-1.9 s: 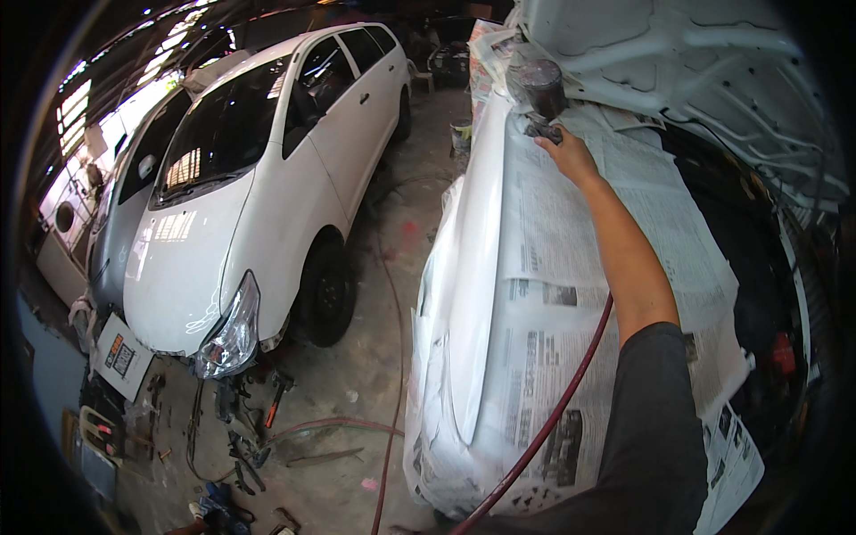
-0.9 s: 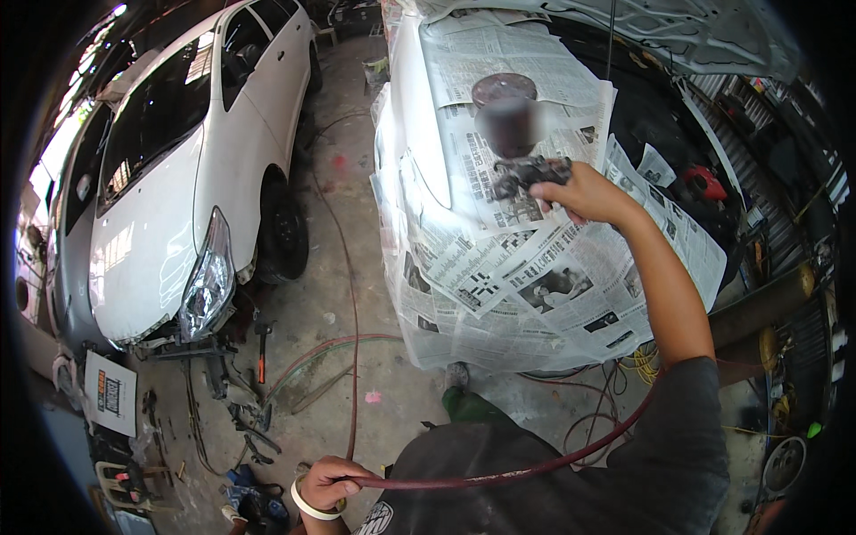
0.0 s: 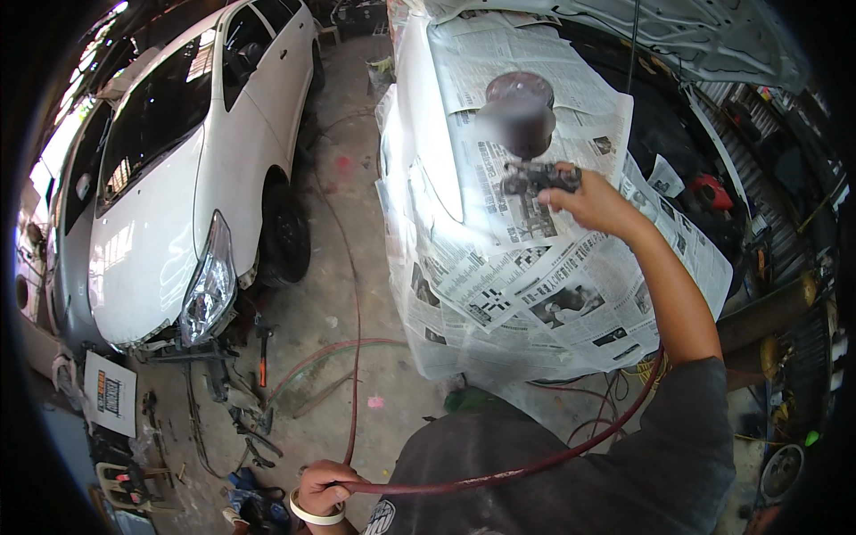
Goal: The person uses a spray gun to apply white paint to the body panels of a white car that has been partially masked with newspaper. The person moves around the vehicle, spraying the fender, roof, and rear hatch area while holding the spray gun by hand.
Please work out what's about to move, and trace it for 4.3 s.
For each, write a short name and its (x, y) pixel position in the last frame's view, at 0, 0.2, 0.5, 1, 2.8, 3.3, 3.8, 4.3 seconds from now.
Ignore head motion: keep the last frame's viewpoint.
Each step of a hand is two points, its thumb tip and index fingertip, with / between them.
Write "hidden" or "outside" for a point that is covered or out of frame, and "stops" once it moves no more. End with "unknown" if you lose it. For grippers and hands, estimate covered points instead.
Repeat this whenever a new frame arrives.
paint spray gun with cup: (527, 154) (527, 186) (518, 134) (469, 14) (458, 165) (349, 320) (262, 271) (262, 231)
red air hose: (522, 471) (524, 483) (521, 479) (523, 262) (472, 474) (363, 425) (306, 351) hidden
left hand: (344, 492)/(359, 483) (357, 504)/(366, 490) (343, 507)/(352, 492) (402, 417)/(414, 406) (364, 463)/(372, 450) (323, 408)/(321, 397) (267, 333)/(260, 334) (295, 318)/(297, 321)
right hand: (541, 198)/(549, 187) (546, 239)/(551, 225) (533, 177)/(542, 177) (464, 39)/(477, 38) (488, 213)/(522, 212) (345, 367)/(357, 351) (261, 306)/(263, 285) (253, 261)/(263, 247)

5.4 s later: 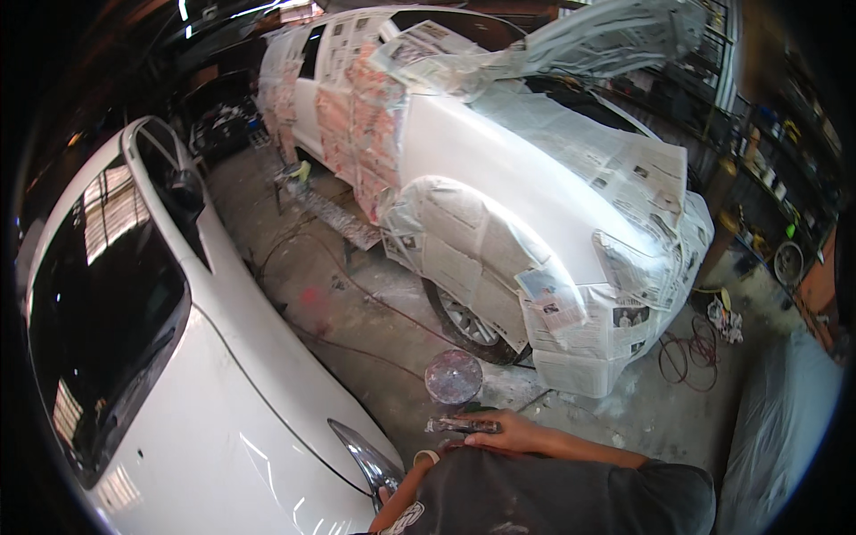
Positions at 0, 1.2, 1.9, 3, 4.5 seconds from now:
paint spray gun with cup: (453, 399) (412, 300) (403, 234) (291, 201) (255, 154)
red air hose: hidden hidden (407, 343) (313, 256) (262, 182)
left hand: (449, 442)/(453, 441) (402, 383)/(401, 381) (371, 329)/(371, 333) (309, 258)/(312, 258) (252, 183)/(254, 185)
right hand: (470, 441)/(460, 419) (433, 323)/(420, 315) (409, 250)/(401, 246) (296, 207)/(293, 209) (250, 158)/(254, 162)

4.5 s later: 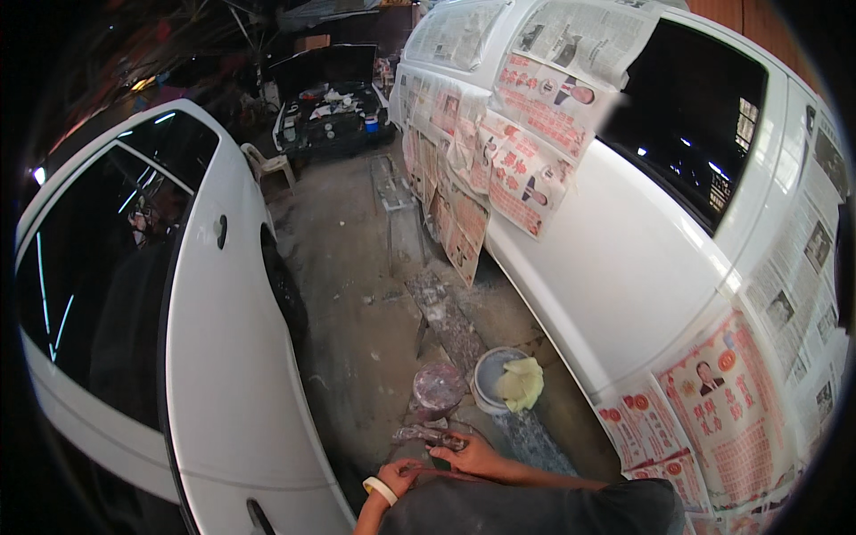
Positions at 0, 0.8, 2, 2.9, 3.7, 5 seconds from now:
paint spray gun with cup: (435, 408) (424, 210) outside (489, 34) (359, 161) (354, 125)
red air hose: (448, 475) (381, 319) (513, 174) (424, 222) (371, 215) (361, 170)
left hand: (418, 471)/(419, 466) (358, 293)/(357, 293) (396, 175)/(401, 178) (373, 198)/(383, 198) (344, 209)/(349, 207) (345, 163)/(348, 163)
right hand: (431, 452)/(433, 437) (415, 225)/(420, 228) outside (484, 45)/(504, 51) (346, 173)/(348, 175) (344, 132)/(349, 134)

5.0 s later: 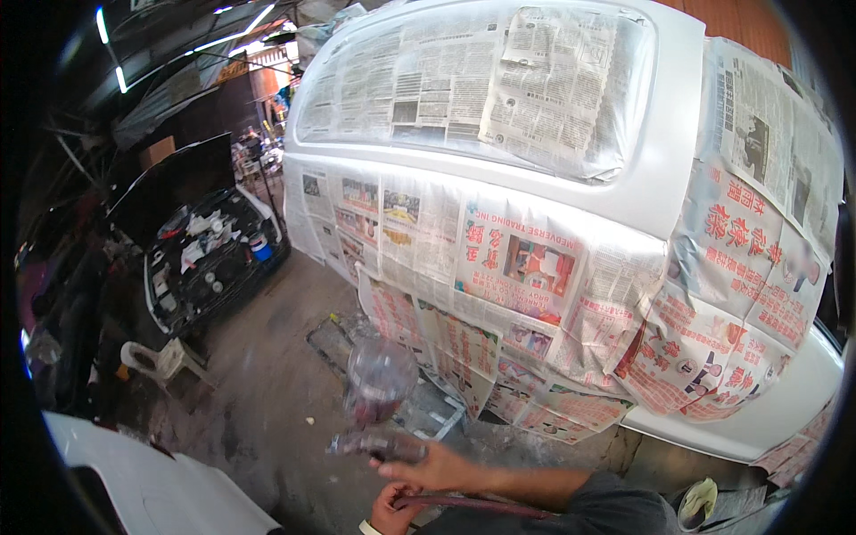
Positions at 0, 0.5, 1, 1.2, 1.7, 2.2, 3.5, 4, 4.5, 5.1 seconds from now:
paint spray gun with cup: (374, 417) (593, 89) (730, 255) (662, 233) (706, 242) (648, 159) (636, 48) (656, 30) (713, 18) (694, 233)
red air hose: (481, 504) (495, 511) (399, 501) (384, 504) (383, 481) (369, 473) (397, 501) (430, 491) (484, 481) (358, 444)
left hand: (421, 502)/(417, 491) (405, 452)/(412, 448) (361, 405)/(367, 409) (354, 411)/(358, 412) (356, 392)/(367, 392) (355, 373)/(364, 374) (362, 381)/(370, 384) (376, 373)/(386, 376) (393, 375)/(402, 377) (332, 372)/(343, 375)
right hand: (385, 467)/(378, 442) (594, 119)/(600, 152) (694, 263)/(697, 282) (632, 249)/(635, 271) (666, 254)/(677, 274) (623, 181)/(638, 218) (641, 38)/(658, 64) (656, 10)/(667, 25) outside (664, 240)/(670, 268)

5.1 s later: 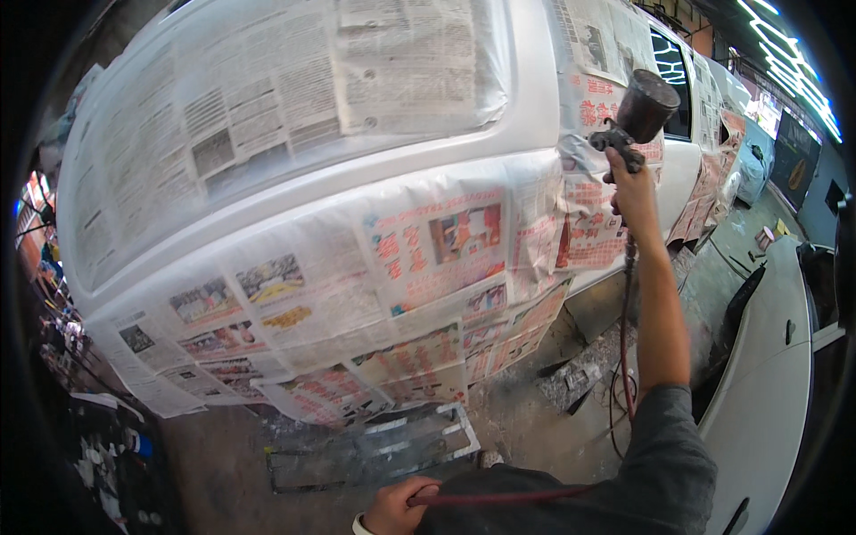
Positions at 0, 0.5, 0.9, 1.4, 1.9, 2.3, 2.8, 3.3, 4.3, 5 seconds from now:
paint spray gun with cup: (627, 134) (322, 188) (122, 265) (115, 290) (415, 198) (185, 273) (75, 344) (82, 429) (58, 383) (53, 363)
red air hose: (542, 495) outside outside outside outside (191, 501) (131, 476) (135, 520) (93, 458) (96, 455)
left hand: (430, 497)/(436, 487) outside outside outside (230, 480)/(232, 472) (174, 435)/(181, 423) (114, 418)/(123, 402) (126, 479)/(133, 478) (95, 430)/(102, 433) (100, 429)/(105, 435)
right hand: (610, 148)/(611, 165) (307, 225)/(340, 232) (120, 293)/(139, 282) (115, 321)/(137, 305) (382, 235)/(406, 242) (185, 304)/(206, 304) (81, 371)/(89, 366) (86, 441)/(94, 435) (62, 386)/(72, 389) (60, 373)/(63, 375)

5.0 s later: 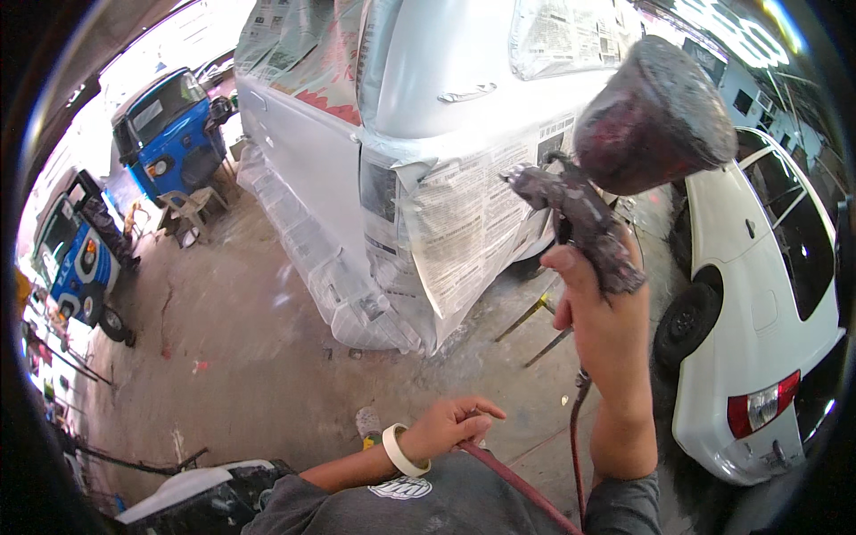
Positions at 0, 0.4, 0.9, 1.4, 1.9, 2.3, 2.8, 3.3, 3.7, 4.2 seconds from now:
paint spray gun with cup: (595, 181) (463, 176) (376, 117) (325, 68) outside outside outside outside outside outside
red air hose: (524, 490) (371, 489) (288, 468) (269, 453) (257, 450) (263, 456) (271, 463) (265, 459) (336, 458) (553, 213)
left hand: (488, 420)/(500, 417) (365, 419)/(382, 424) (311, 395)/(325, 403) (300, 377)/(312, 387) (290, 372)/(303, 379) (288, 375)/(303, 380) (283, 361)/(297, 367) (266, 327)/(281, 333) (281, 314)/(297, 318) (267, 292)/(303, 297)
right hand: (552, 247)/(568, 234) (398, 239)/(435, 227) (334, 162)/(374, 168) (293, 106)/(339, 120) (352, 27)/(415, 57) outside/(318, 6) outside outside outside outside

